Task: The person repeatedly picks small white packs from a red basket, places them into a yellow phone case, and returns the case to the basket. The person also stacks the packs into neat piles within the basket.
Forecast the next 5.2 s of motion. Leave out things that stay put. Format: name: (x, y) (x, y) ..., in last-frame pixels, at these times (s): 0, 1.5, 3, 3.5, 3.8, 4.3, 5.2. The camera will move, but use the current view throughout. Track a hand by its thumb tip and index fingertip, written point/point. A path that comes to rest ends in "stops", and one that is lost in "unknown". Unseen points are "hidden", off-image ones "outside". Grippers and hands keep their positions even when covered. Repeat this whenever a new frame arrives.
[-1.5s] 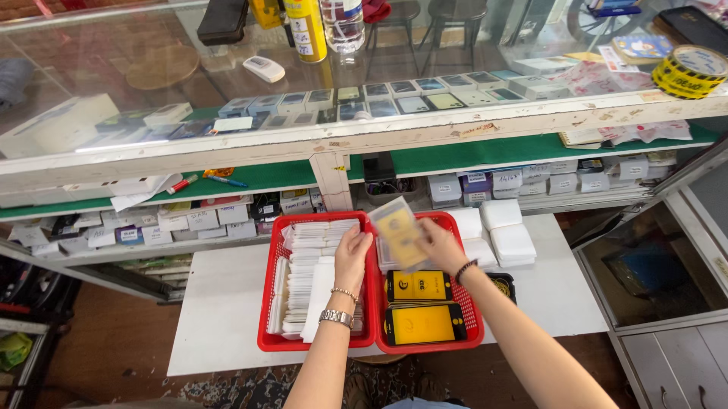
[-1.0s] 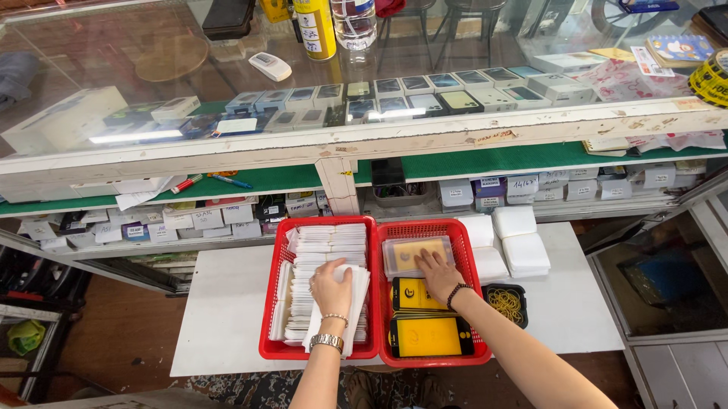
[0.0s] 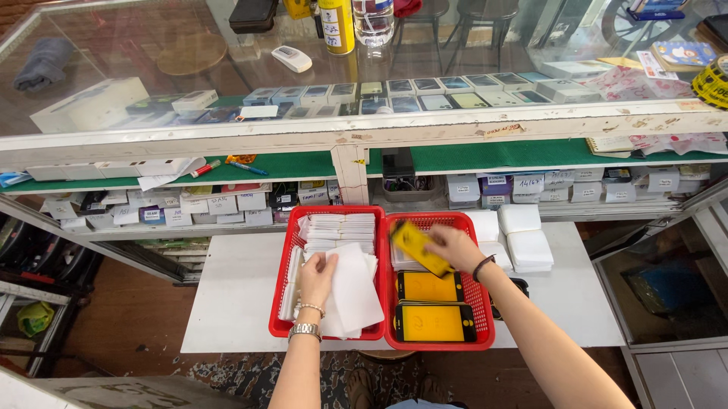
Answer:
yellow screen protector: (422, 248) (417, 191) (422, 244) stops
translucent white sleeve: (353, 287) (390, 266) (422, 244) stops
yellow screen protector: (430, 286) (430, 286) (430, 286) (427, 288) (426, 287) (427, 286) (438, 203)
translucent white sleeve: hidden hidden (349, 293) (347, 293) (348, 294) (351, 296) (377, 276)
left hand: (337, 255)/(334, 257) (390, 239)/(369, 204) (355, 272)/(334, 250) (351, 281)/(320, 262) (338, 274)/(323, 260) (344, 265)/(332, 259) (379, 247)/(380, 246)
right hand: (423, 248)/(425, 241) (420, 201)/(421, 183) (424, 269)/(413, 248) (429, 300)/(432, 268) (426, 300)/(428, 270) (423, 299)/(429, 271) (443, 211)/(445, 200)

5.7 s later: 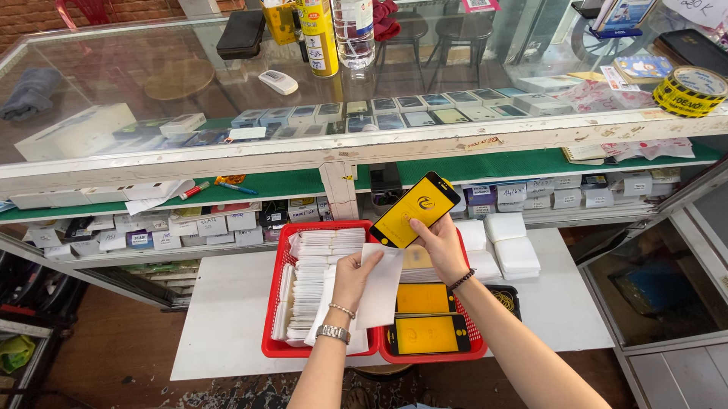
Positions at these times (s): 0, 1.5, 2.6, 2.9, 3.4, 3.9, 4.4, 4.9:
yellow screen protector: (415, 211) (415, 259) (416, 255) (416, 255) hidden hidden hidden hidden
translucent white sleeve: (379, 285) (415, 259) (416, 255) (416, 255) hidden hidden hidden hidden
yellow screen protector: (422, 299) (422, 299) (422, 283) (432, 201) (407, 218) (411, 230) (384, 259) (414, 257)
translucent white sleeve: hidden (347, 313) (365, 292) (385, 266) (402, 273) (389, 286) (383, 259) (414, 258)
left hand: (381, 253)/(384, 260) (346, 299)/(314, 282) (354, 273)/(350, 273) (385, 267)/(375, 265) (406, 271)/(398, 256) (392, 255)/(396, 258) (364, 226)/(369, 226) (350, 281)/(333, 265)
right hand: (415, 221)/(419, 204) (416, 271)/(406, 258) (425, 285)/(424, 273) (431, 212)/(430, 199) (411, 225)/(404, 212) (418, 228)/(415, 215) (399, 254)/(397, 224) (425, 252)/(413, 235)

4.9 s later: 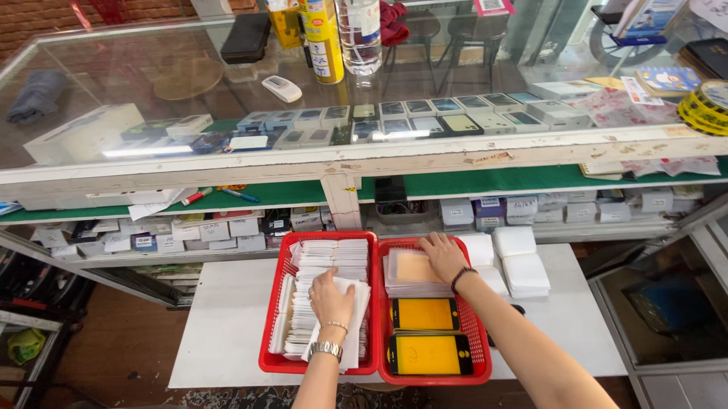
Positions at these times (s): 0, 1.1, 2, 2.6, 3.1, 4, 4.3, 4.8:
yellow screen protector: (424, 314) (421, 314) (419, 303) (436, 226) (431, 228) (390, 300) (386, 275) (416, 262)
translucent white sleeve: (345, 318) (343, 314) (368, 310) (387, 308) (394, 313) (389, 302) (385, 276) (416, 263)
left hand: (352, 288)/(336, 271) (337, 281)/(334, 276) (379, 269)/(377, 265) (395, 270)/(393, 267) (395, 260)/(401, 263) (383, 241)/(391, 244) (366, 232)/(373, 230) (360, 299)/(349, 280)
right hand: (430, 260)/(418, 243) (425, 324)/(427, 292) (429, 290)/(427, 278) (435, 223)/(436, 203) (432, 225)/(434, 213) (399, 238)/(398, 237) (404, 266)/(400, 252) (431, 255)/(424, 252)

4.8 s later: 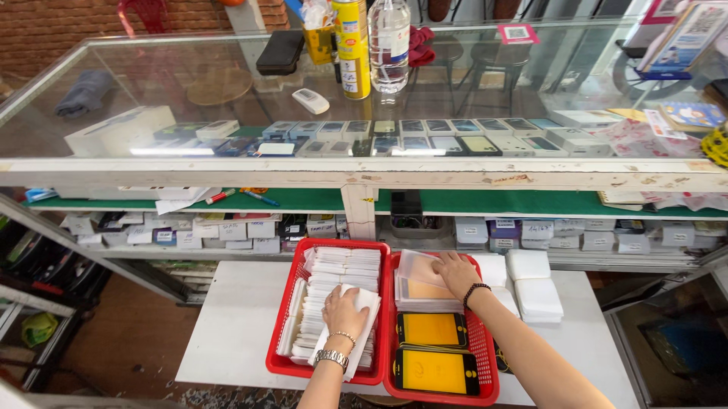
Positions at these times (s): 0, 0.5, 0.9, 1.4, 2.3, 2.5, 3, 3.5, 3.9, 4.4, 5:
yellow screen protector: (429, 276) (430, 276) (427, 286) (439, 290) (439, 290) (439, 290) (439, 290) hidden hidden hidden hidden
translucent white sleeve: (429, 276) (430, 276) (427, 286) (439, 290) (439, 290) (439, 290) (439, 290) hidden hidden hidden hidden
yellow screen protector: (431, 328) (431, 328) (431, 328) (428, 328) (438, 241) (443, 242) (418, 259) (406, 302) (437, 273) (427, 286) (432, 284)
translucent white sleeve: (351, 329) (352, 327) (352, 329) (357, 327) (405, 302) (402, 306) (401, 320) (406, 301) (437, 273) (427, 286) (432, 284)
left hand: (367, 311)/(357, 291) (360, 317)/(333, 280) (355, 311)/(337, 283) (355, 290)/(349, 285) (409, 289)/(406, 289) (408, 286)/(407, 286) (405, 279)/(411, 285) (396, 256)/(400, 260) (394, 267)/(386, 257) (372, 283)/(371, 278) (360, 314)/(332, 293)
right hand: (442, 273)/(435, 269) (441, 281)/(437, 274) (434, 295)/(431, 282) (429, 340)/(432, 304) (437, 243)/(444, 224) (445, 243)/(453, 227) (429, 248)/(425, 237) (416, 263)/(413, 244) (452, 269)/(447, 253) (429, 299)/(422, 279) (430, 345)/(430, 311)

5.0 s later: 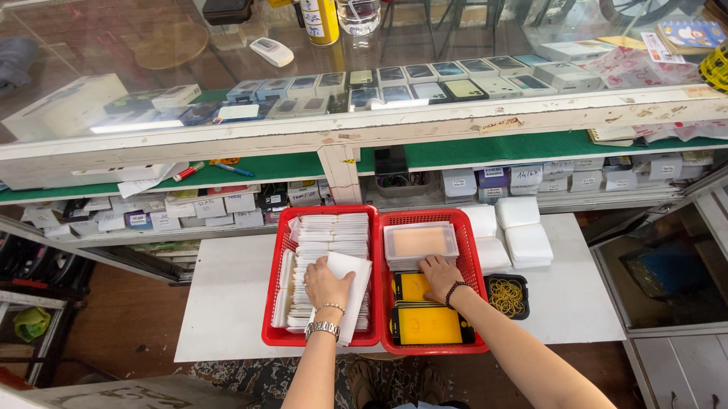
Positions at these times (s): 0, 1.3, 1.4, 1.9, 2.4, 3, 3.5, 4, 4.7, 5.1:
yellow screen protector: (421, 287) (421, 287) (427, 278) (434, 190) (428, 198) (397, 240) (402, 250) (420, 234) (419, 240) (419, 240)
translucent white sleeve: (345, 295) (357, 273) (360, 272) (398, 268) (395, 271) (394, 273) (401, 249) (420, 234) (419, 240) (419, 240)
left hand: (353, 277)/(324, 259) (353, 240)/(356, 245) (359, 240)/(361, 245) (406, 239)/(405, 235) (397, 237)/(400, 239) (389, 230)/(395, 234) (371, 221)/(371, 216) (352, 271)/(341, 249) (343, 275)/(324, 258) (341, 265)/(326, 255)
right hand: (425, 297)/(423, 266) (420, 281)/(419, 260) (421, 269)/(419, 251) (437, 185)/(434, 177) (427, 196)/(422, 188) (400, 202)/(395, 186) (409, 236)/(403, 222) (420, 226)/(414, 220) (416, 293)/(415, 264) (416, 295)/(420, 261)

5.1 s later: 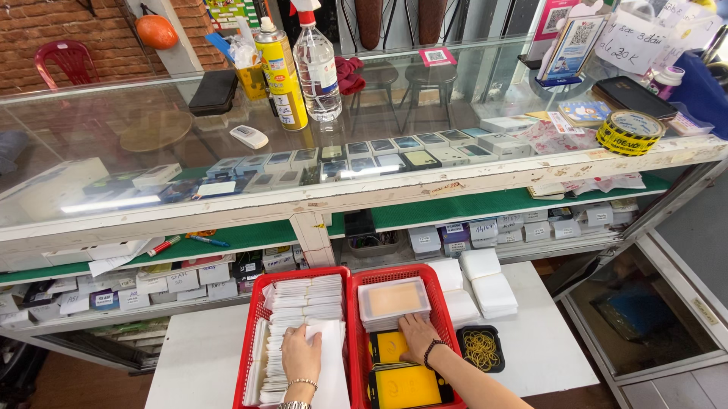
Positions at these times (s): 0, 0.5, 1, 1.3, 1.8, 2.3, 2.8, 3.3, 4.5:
yellow screen protector: (402, 347) (402, 345) (403, 272) (403, 238) (374, 256) (348, 317) (386, 294) (392, 300) (394, 295)
translucent white sleeve: (325, 362) (324, 355) (342, 339) (366, 309) (357, 329) (352, 333) (386, 293) (392, 300) (394, 295)
left hand: (320, 333)/(304, 324) (316, 319)/(304, 314) (353, 306)/(347, 303) (374, 305)/(372, 299) (356, 295)/(363, 304) (343, 295)/(352, 300) (329, 315)/(316, 305) (326, 346)/(295, 325) (325, 316)/(320, 322)
right hand: (400, 360)/(400, 321) (397, 355)/(402, 318) (409, 271)/(410, 257) (414, 236)/(411, 226) (386, 252)/(382, 242) (354, 263)/(347, 259) (402, 282)/(400, 269) (400, 303)/(386, 289) (397, 341)/(393, 325)

